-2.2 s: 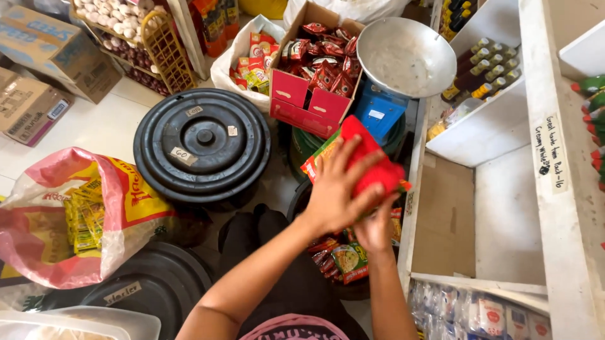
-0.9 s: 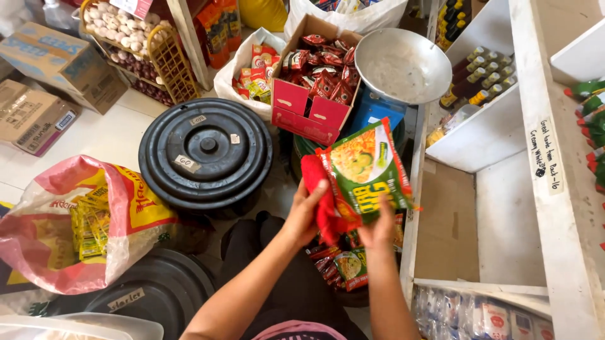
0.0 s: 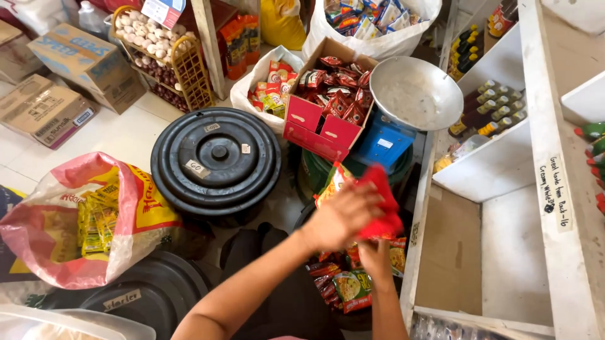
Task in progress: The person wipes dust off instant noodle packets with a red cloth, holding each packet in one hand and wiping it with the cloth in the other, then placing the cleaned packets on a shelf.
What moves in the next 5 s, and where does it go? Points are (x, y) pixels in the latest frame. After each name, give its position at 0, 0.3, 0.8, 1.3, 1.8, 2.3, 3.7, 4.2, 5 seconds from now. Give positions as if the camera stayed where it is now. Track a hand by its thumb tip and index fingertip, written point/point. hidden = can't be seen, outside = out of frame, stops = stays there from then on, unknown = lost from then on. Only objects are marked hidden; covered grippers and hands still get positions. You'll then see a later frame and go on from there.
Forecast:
red cloth: (380, 203) (306, 165) (331, 227) (380, 175) (368, 219) (383, 187) (374, 164) (403, 184) (385, 186)
green and orange instant noodle packet: (340, 192) (358, 219) (349, 189) (379, 213) (376, 191) (404, 200) (409, 203) (364, 177) (376, 216)
left hand: (364, 227)/(376, 205) (314, 166)/(320, 162) (327, 182)/(349, 185) (369, 214)/(394, 184) (356, 248)/(381, 227) (371, 209)/(382, 178) (379, 167)/(377, 145) (394, 227)/(411, 203) (378, 194)/(387, 175)
right hand: (356, 232)/(363, 217) (364, 229)/(370, 205) (325, 232)/(373, 185) (415, 211)/(389, 188) (398, 215)/(372, 199) (401, 217)/(396, 203) (410, 215)/(408, 198) (364, 219)/(377, 200) (360, 226)/(367, 212)

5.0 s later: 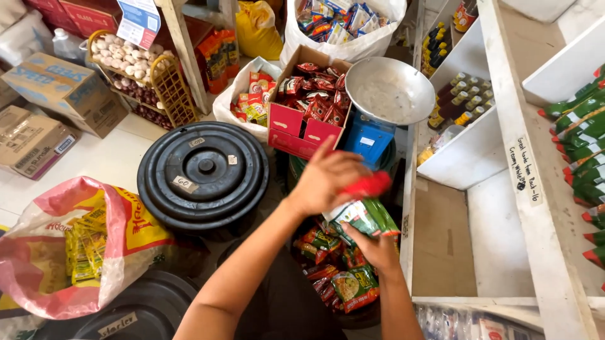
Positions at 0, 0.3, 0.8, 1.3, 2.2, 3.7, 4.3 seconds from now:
red cloth: (366, 186) (323, 177) (372, 187) (351, 167) (306, 220) (304, 151) (360, 189)
green and orange instant noodle packet: (361, 216) (354, 203) (351, 216) (358, 221) (359, 208) (337, 192) (328, 177)
left hand: (359, 194)/(367, 175) (326, 160)/(348, 172) (377, 217)/(377, 191) (348, 196)/(352, 162) (318, 205)/(327, 198) (309, 169)/(301, 140) (337, 196)/(351, 174)
right hand: (346, 227)/(352, 213) (374, 207)/(379, 190) (387, 214)/(376, 192) (398, 210)/(374, 185) (396, 184)/(377, 168) (340, 222)/(339, 213) (340, 205)/(348, 187)

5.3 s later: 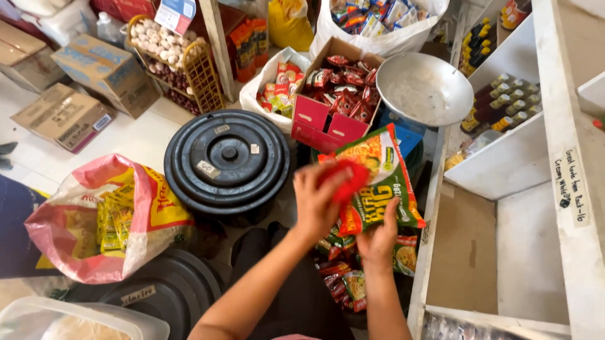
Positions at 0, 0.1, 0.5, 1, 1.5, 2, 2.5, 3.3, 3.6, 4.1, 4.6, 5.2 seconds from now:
red cloth: (345, 179) (328, 149) (387, 161) (338, 156) (350, 177) (363, 202) (385, 199) (394, 172) (343, 192) (359, 212) (423, 264) (375, 199)
green and orange instant noodle packet: (375, 184) (370, 186) (328, 175) (351, 188) (327, 199) (384, 169) (379, 162) (407, 216) (406, 220) (418, 227) (404, 217) (407, 223)
left hand: (340, 196)/(348, 172) (335, 171)/(337, 146) (378, 184)/(392, 161) (338, 170)/(338, 148) (314, 179)/(336, 173) (351, 226)/(373, 199) (373, 217)/(380, 200) (393, 186)/(399, 162) (353, 193)/(354, 185) (374, 209)/(375, 195) (402, 272)/(431, 264) (378, 212)/(378, 193)
right hand: (399, 201)/(379, 184) (395, 202)/(377, 184) (381, 199)/(359, 178) (389, 191)/(367, 173) (353, 187)/(371, 171) (415, 207)/(386, 180) (396, 201)/(377, 183) (440, 247)/(419, 218) (454, 240)/(433, 215) (462, 238)/(441, 217) (445, 229)/(437, 205) (443, 243)/(437, 218)

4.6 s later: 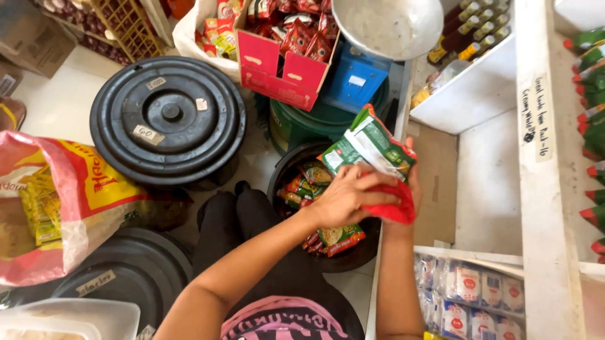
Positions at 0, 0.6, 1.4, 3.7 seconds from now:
red cloth: (391, 202) (338, 141) (318, 153) hidden
green and orange instant noodle packet: (371, 156) (375, 161) (347, 161) (371, 201)
left hand: (372, 213)/(400, 200) (343, 154)/(341, 134) (310, 146)/(335, 149) (341, 235)/(356, 212)
right hand: (413, 162)/(404, 138) (411, 177)/(405, 152) (396, 167)/(381, 156) (385, 214)/(381, 199)

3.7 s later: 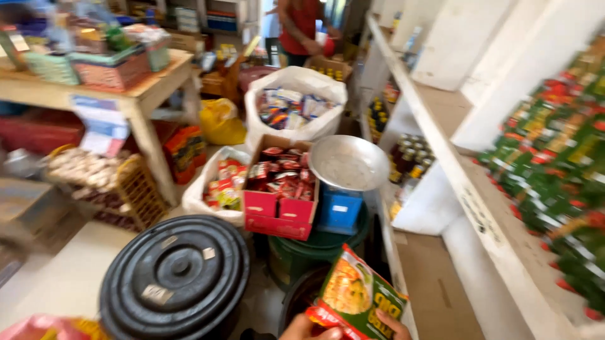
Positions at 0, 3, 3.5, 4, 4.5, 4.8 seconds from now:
red cloth: hidden outside (273, 285) (341, 281) (311, 241) (325, 255)
green and orange instant noodle packet: hidden (328, 304) (327, 289) (318, 294) (329, 289) (332, 241)
left hand: (337, 332)/(346, 307) (246, 327)/(257, 314) (260, 275)/(270, 272) (348, 310)/(341, 285) (315, 258)/(308, 233) (335, 280)/(332, 256)
right hand: (377, 312)/(370, 298) (333, 305)/(328, 310) (328, 289)/(328, 292) (362, 299)/(339, 289) (350, 280)/(323, 268) (358, 260)/(348, 241)

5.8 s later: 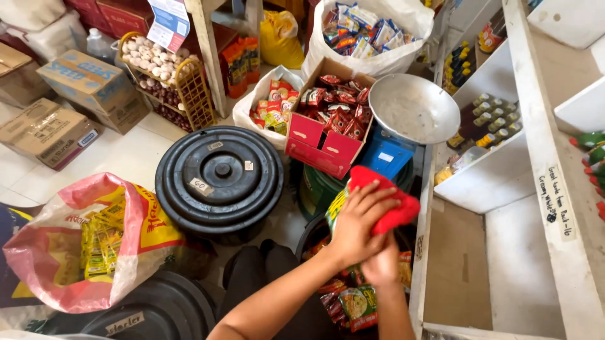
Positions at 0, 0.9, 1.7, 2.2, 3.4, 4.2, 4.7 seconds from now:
red cloth: (386, 198) (329, 190) (328, 228) (322, 221) (383, 214) (389, 206) (363, 209)
green and orange instant noodle packet: (346, 210) (370, 221) (370, 251) (369, 243) (374, 242) (375, 249) (391, 227)
left hand: (388, 235)/(400, 208) (343, 191)/(346, 180) (344, 239)/(348, 229) (340, 223)/(336, 214) (384, 234)/(391, 210) (390, 229)/(396, 210) (367, 216)/(364, 200)
right hand: (392, 221)/(376, 201) (415, 220)/(393, 202) (412, 230)/(386, 218) (387, 243)/(384, 231) (364, 245)/(368, 227) (365, 251)/(373, 230) (406, 231)/(400, 216)

